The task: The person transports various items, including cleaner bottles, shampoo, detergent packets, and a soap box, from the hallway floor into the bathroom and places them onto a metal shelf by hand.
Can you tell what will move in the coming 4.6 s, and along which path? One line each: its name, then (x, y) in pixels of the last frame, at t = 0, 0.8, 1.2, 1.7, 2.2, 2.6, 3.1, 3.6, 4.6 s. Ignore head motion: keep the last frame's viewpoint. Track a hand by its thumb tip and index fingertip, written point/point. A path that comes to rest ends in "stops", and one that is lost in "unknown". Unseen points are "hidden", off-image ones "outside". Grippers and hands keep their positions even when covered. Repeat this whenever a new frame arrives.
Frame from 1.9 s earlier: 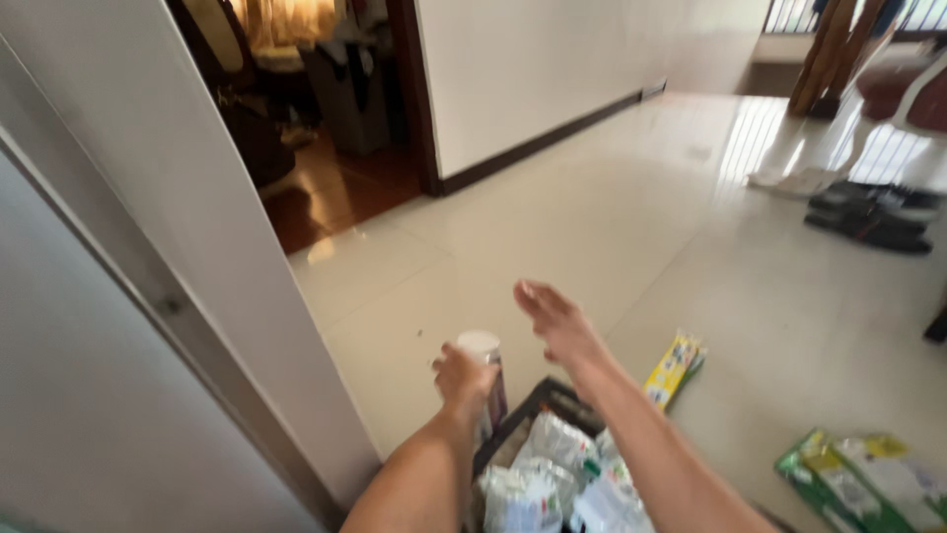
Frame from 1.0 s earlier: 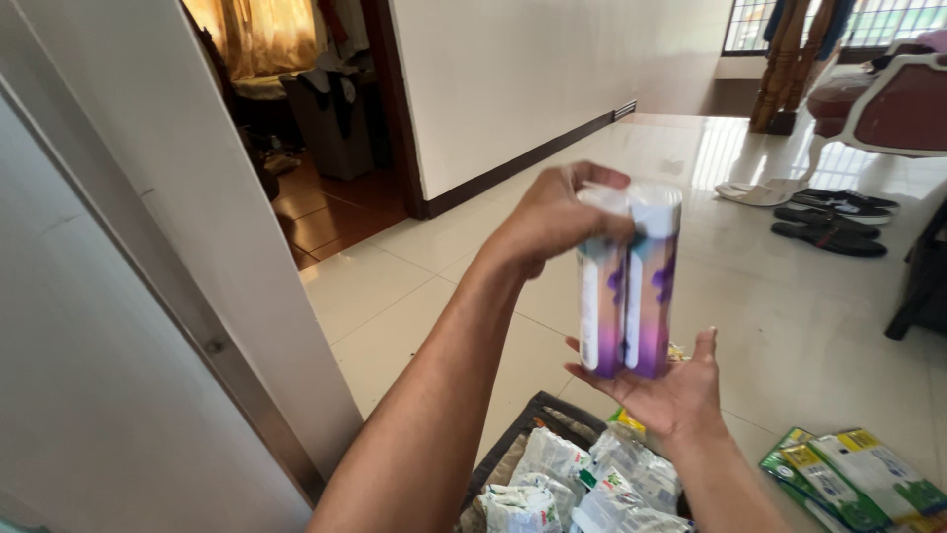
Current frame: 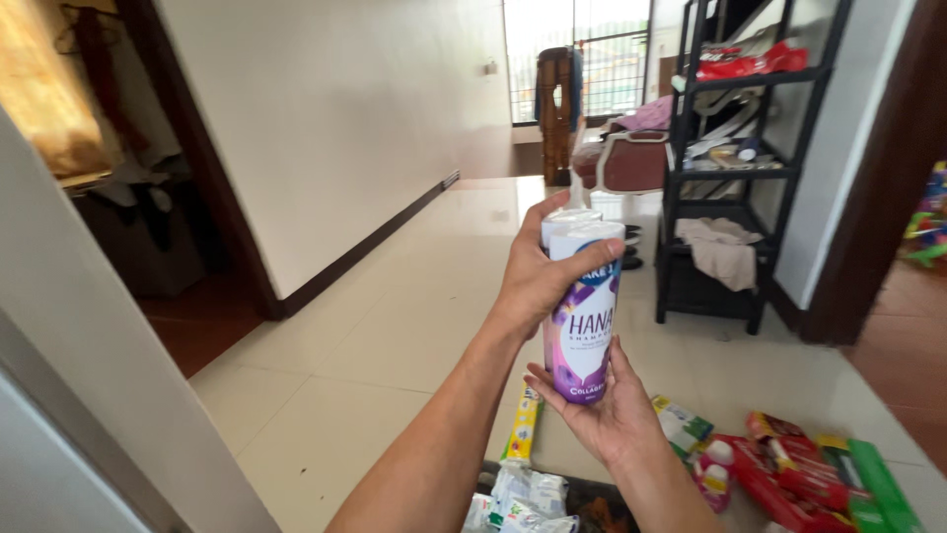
purple Hana shampoo twin pack: (582, 308) outside outside hidden hidden hidden hidden hidden hidden
left hand: (620, 247)/(569, 194) outside unknown
right hand: (613, 337)/(570, 331) outside/(861, 205) unknown

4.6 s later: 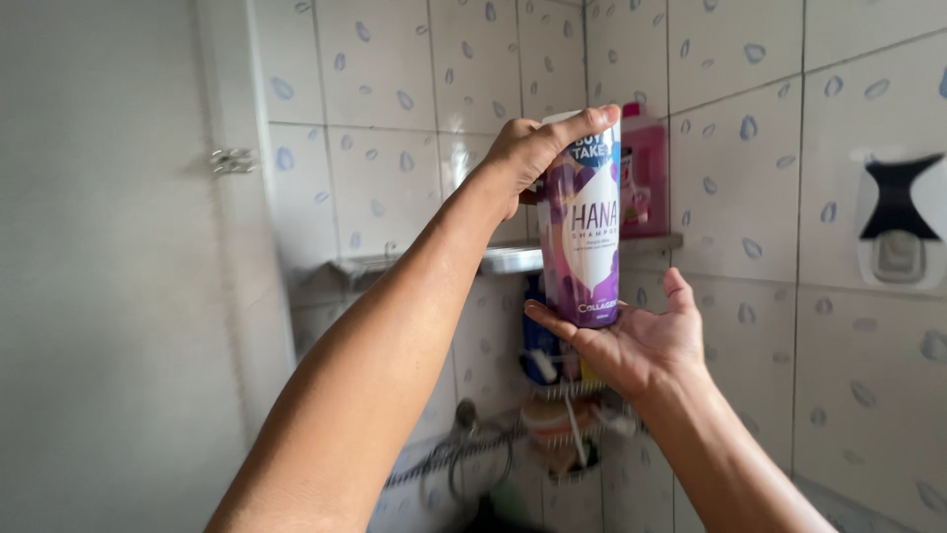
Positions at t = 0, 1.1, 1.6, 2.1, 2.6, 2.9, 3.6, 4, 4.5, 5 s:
purple Hana shampoo twin pack: (582, 222) (584, 197) (572, 201) (578, 201) (573, 203) (578, 201) (585, 187) (585, 187) hidden hidden
left hand: (605, 128)/(587, 160) (603, 136)/(578, 156) (586, 148)/(572, 165) (591, 154)/(550, 148) (596, 183)/(538, 155) (603, 178)/(534, 149) (550, 154)/(516, 134) (508, 142)/(464, 116) (350, 121)/(275, 70) outside
right hand: (674, 276)/(575, 292) (582, 216)/(600, 188) (572, 229)/(586, 194) (571, 231)/(588, 195) (573, 234)/(584, 197) (578, 230)/(586, 197) (558, 200)/(583, 171) (531, 191)/(555, 160) (408, 180)/(434, 144) outside/(112, 104)

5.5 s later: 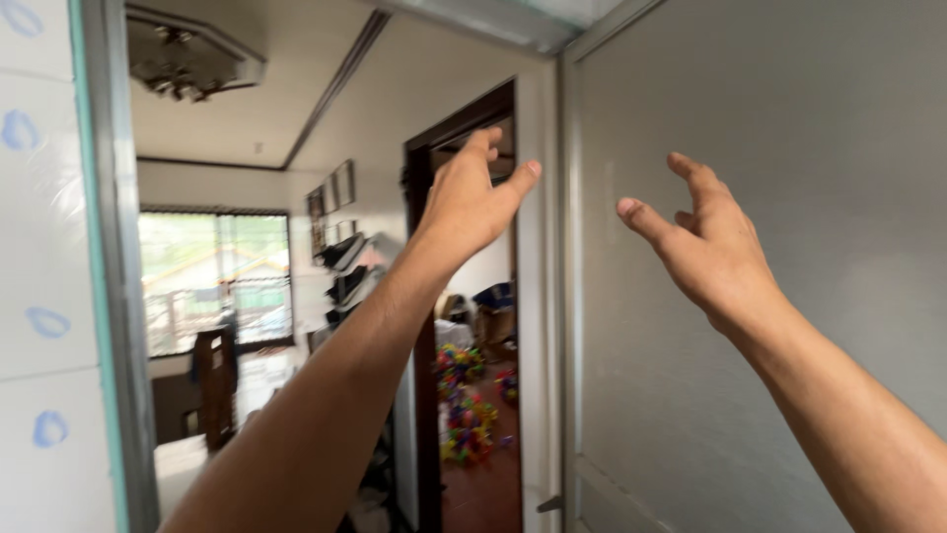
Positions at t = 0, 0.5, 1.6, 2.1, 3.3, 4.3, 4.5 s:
left hand: (535, 167)/(494, 130) (400, 211)/(369, 181) (321, 279)/(293, 261) (296, 331)/(274, 316) (262, 463)/(241, 452) (298, 512)/(277, 503) (307, 519)/(288, 510)
right hand: (625, 205)/(681, 157) (465, 240)/(510, 203) (360, 288)/(388, 267) (326, 337)/(352, 315) (307, 453)/(330, 426) (330, 499)/(350, 474) (337, 510)/(356, 485)

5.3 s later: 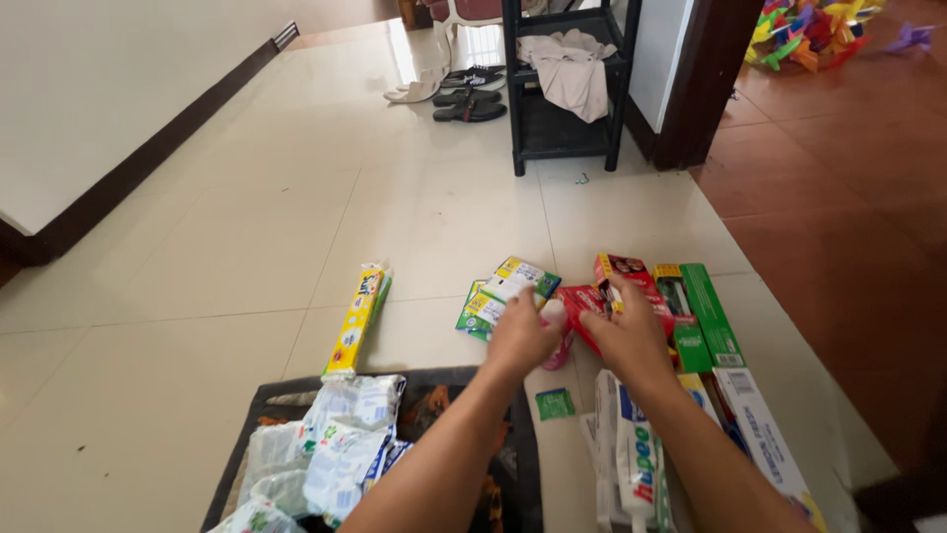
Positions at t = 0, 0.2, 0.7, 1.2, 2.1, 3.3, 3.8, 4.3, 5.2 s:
small pink bottle pack with white caps: (558, 338) (545, 317) (533, 319) (480, 217) hidden hidden hidden hidden hidden
left hand: (556, 318)/(529, 283) (566, 334)/(534, 294) (553, 341)/(537, 311) (564, 233)/(523, 199) outside unknown
right hand: (582, 314)/(611, 276) (580, 325)/(604, 287) (576, 298)/(596, 281) (645, 247)/(580, 258) outside unknown

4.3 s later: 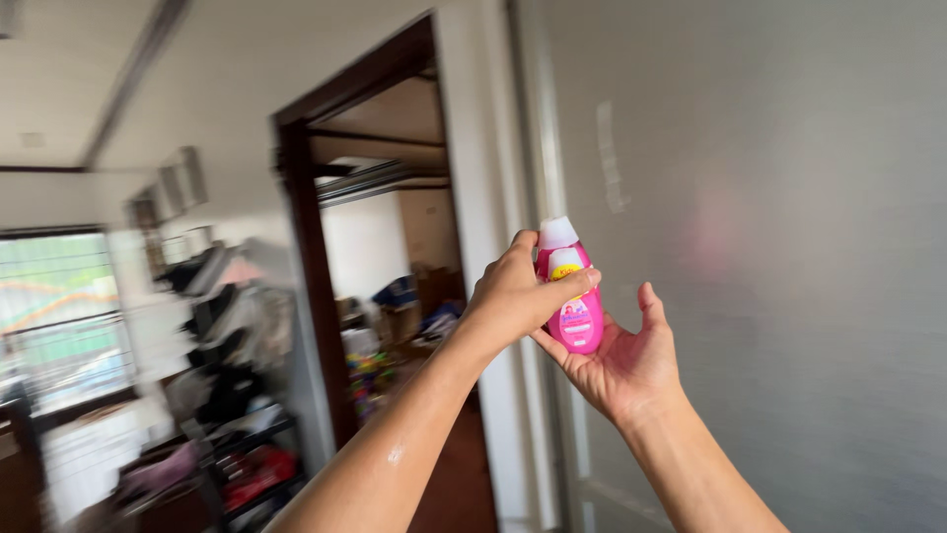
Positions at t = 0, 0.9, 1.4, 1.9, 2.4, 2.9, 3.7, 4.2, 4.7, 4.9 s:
small pink bottle pack with white caps: (570, 289) outside hidden hidden hidden hidden hidden hidden hidden hidden
left hand: (595, 282)/(548, 256) outside unknown
right hand: (650, 287)/(565, 287) outside unknown

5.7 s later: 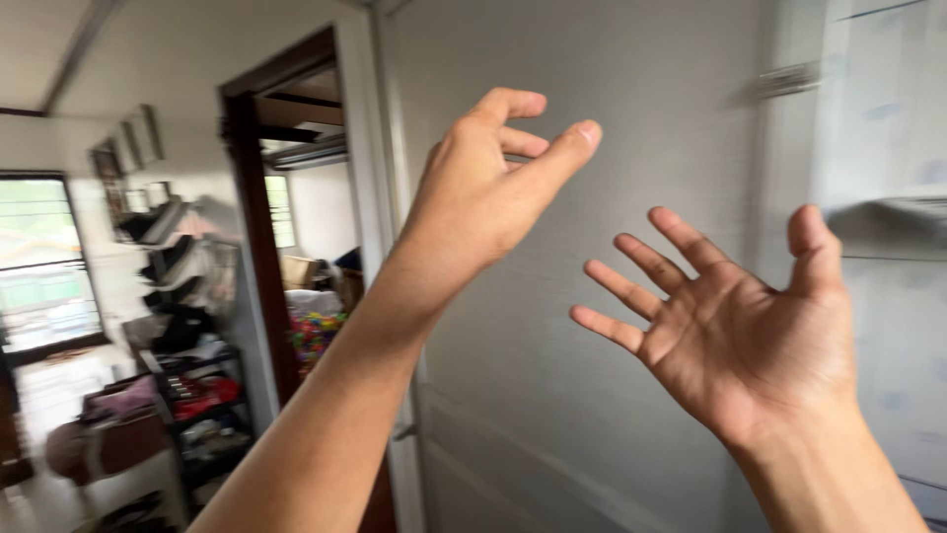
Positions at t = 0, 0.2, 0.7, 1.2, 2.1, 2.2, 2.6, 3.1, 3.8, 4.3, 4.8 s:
left hand: (589, 129)/(531, 101) (379, 144)/(353, 114) (168, 220)/(142, 190) (113, 346)/(79, 303) (91, 474)/(75, 448) (83, 479)/(65, 455) (59, 511)/(34, 490) outside outside outside outside
right hand: (814, 211)/(656, 222) (588, 216)/(480, 220) (323, 234)/(288, 239) (196, 352)/(224, 296) (177, 433)/(197, 397) (173, 436)/(193, 404) (158, 454)/(180, 428) (126, 489)/(148, 463) outside outside outside

